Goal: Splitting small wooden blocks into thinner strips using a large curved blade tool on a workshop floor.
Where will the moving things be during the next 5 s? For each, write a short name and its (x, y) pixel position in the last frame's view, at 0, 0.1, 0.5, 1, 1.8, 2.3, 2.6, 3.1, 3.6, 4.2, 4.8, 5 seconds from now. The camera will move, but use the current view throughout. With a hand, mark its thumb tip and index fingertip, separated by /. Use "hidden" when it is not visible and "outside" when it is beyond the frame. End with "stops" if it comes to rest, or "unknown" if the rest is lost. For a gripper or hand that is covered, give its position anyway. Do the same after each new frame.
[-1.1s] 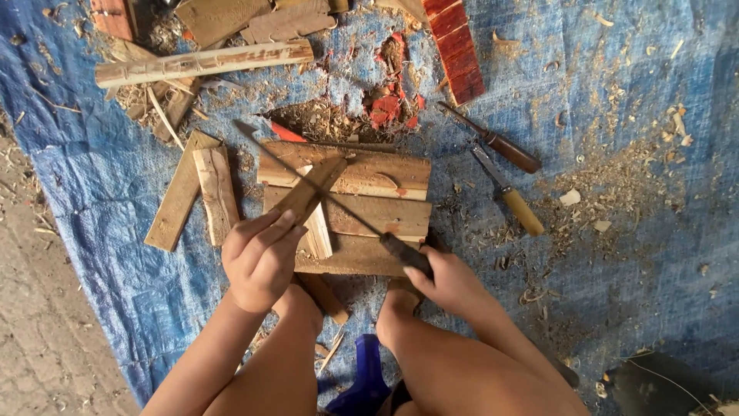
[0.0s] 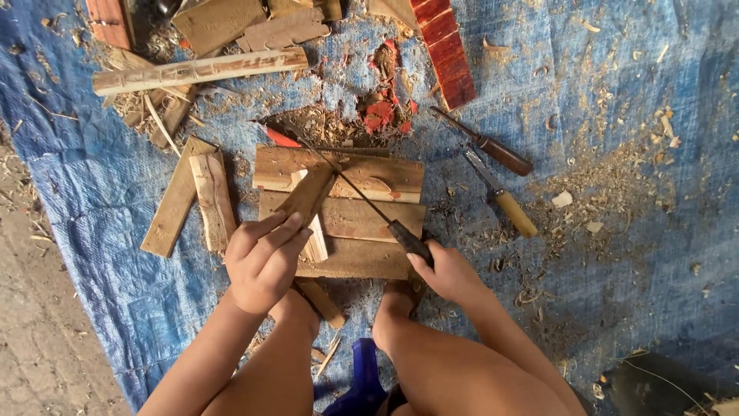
long blade with dark handle: (376, 210) (363, 214) (362, 217) (356, 221) (359, 222) (376, 214) (364, 219) (358, 222) (360, 216) (371, 214) (375, 220) (383, 218)
left hand: (304, 231)/(310, 232) (304, 232)/(310, 231) (297, 225)/(303, 228) (297, 226)/(305, 228) (293, 218)/(300, 220) (301, 228)/(305, 232) (301, 224)/(304, 229) (294, 219)/(294, 222) (299, 221)/(298, 224) stops
right hand: (414, 256)/(420, 257) (409, 264)/(414, 262) (409, 267)/(416, 257) (406, 267)/(413, 259) (406, 269)/(412, 260) (413, 255)/(420, 252) (409, 265)/(415, 260) (407, 268)/(415, 264) (402, 260)/(407, 259) (404, 258)/(407, 269) (416, 266)/(420, 269) (417, 258)/(422, 269)

